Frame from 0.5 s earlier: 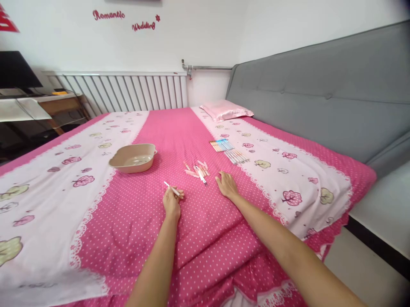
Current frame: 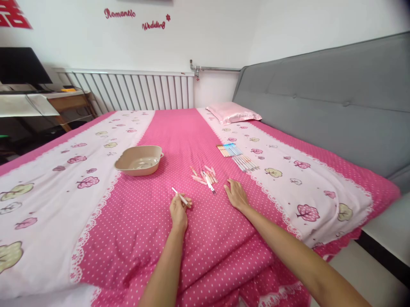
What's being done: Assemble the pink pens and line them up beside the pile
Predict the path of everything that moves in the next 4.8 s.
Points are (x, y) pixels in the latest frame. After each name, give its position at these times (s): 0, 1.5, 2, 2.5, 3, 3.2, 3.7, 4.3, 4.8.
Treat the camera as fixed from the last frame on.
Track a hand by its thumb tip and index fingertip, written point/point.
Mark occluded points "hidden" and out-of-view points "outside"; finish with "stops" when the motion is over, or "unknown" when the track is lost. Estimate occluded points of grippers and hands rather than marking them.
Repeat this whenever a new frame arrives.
white pen refill with pink grip tip: (181, 197) (183, 194) (192, 158) (199, 155) (203, 156) stops
left hand: (179, 192)/(184, 196) (182, 189)/(185, 192) (191, 151)/(195, 156) (200, 151)/(202, 155) (204, 153)/(205, 157) (207, 153)/(206, 157) (206, 154)/(206, 158) (209, 155)/(206, 159) (211, 156)/(205, 158)
right hand: (226, 185)/(227, 180) (227, 183)/(229, 178) (211, 159)/(209, 154) (216, 165)/(211, 165) (213, 169)/(216, 170) (212, 171)/(213, 169) (217, 170)/(212, 171) (214, 174)/(212, 177) (211, 174)/(208, 175)

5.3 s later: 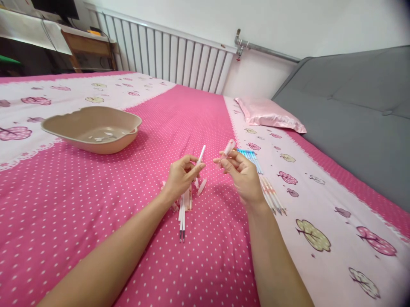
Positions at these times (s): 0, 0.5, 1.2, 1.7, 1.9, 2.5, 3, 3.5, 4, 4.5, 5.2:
white pen refill with pink grip tip: (199, 161) (211, 173) (212, 173) (211, 171) (211, 171) (210, 171) (211, 172) (211, 172) (212, 174) (213, 175) (214, 177)
pink pen barrel: (228, 148) (240, 147) (231, 148) (225, 148) (225, 148) (223, 149) (224, 149) (225, 149) (223, 151) (229, 151) (228, 151)
left hand: (205, 164)/(200, 166) (215, 179)/(211, 176) (216, 179)/(212, 177) (216, 176)/(213, 175) (215, 176)/(212, 174) (216, 176)/(212, 175) (217, 176)/(213, 176) (217, 175)/(216, 176) (218, 178)/(214, 176) (219, 181)/(218, 175) (218, 179)/(221, 182)
right hand: (222, 159)/(221, 154) (238, 151)/(235, 147) (225, 155)/(225, 151) (218, 159)/(217, 153) (218, 159)/(217, 153) (215, 162)/(215, 154) (216, 162)/(215, 155) (217, 163)/(216, 155) (214, 166)/(220, 158) (218, 162)/(222, 154) (222, 164)/(218, 154)

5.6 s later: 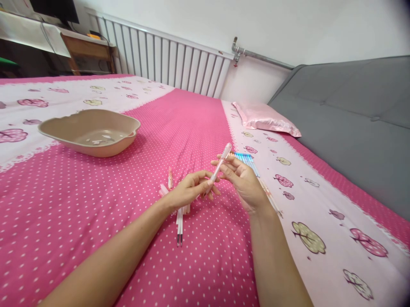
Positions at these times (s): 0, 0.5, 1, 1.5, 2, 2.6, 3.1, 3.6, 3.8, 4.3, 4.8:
left hand: (215, 182)/(218, 184) (218, 186)/(217, 186) (216, 184)/(220, 186) (218, 188)/(218, 188) (219, 190)/(215, 187) (216, 184)/(219, 184) stops
right hand: (220, 166)/(218, 157) (219, 166)/(221, 164) (222, 167)/(219, 156) (219, 169)/(221, 162) (215, 168)/(220, 163) (217, 170)/(214, 156) (214, 173)/(217, 160) (220, 164)/(217, 156) (218, 167)/(217, 154) (215, 169)/(218, 158) (219, 165)/(217, 154)

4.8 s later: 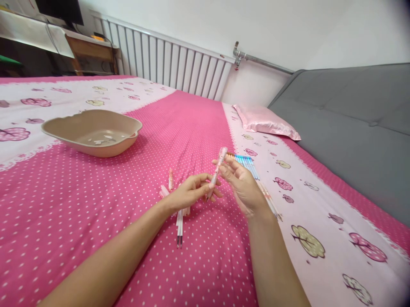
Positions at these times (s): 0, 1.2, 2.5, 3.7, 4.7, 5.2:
white pen refill with pink grip tip: (212, 184) (212, 185) (212, 185) (209, 187) (218, 186) (250, 203)
pink pen barrel: (221, 158) (220, 158) (221, 160) (214, 163) (220, 159) (245, 178)
left hand: (217, 185)/(219, 186) (218, 187)/(218, 188) (218, 187)/(221, 191) (220, 196)/(210, 191) (217, 186)/(220, 186) (213, 186)/(213, 187)
right hand: (220, 167)/(218, 157) (219, 168)/(217, 156) (215, 173)/(213, 162) (207, 178)/(208, 169) (218, 174)/(219, 173) (251, 188)/(249, 190)

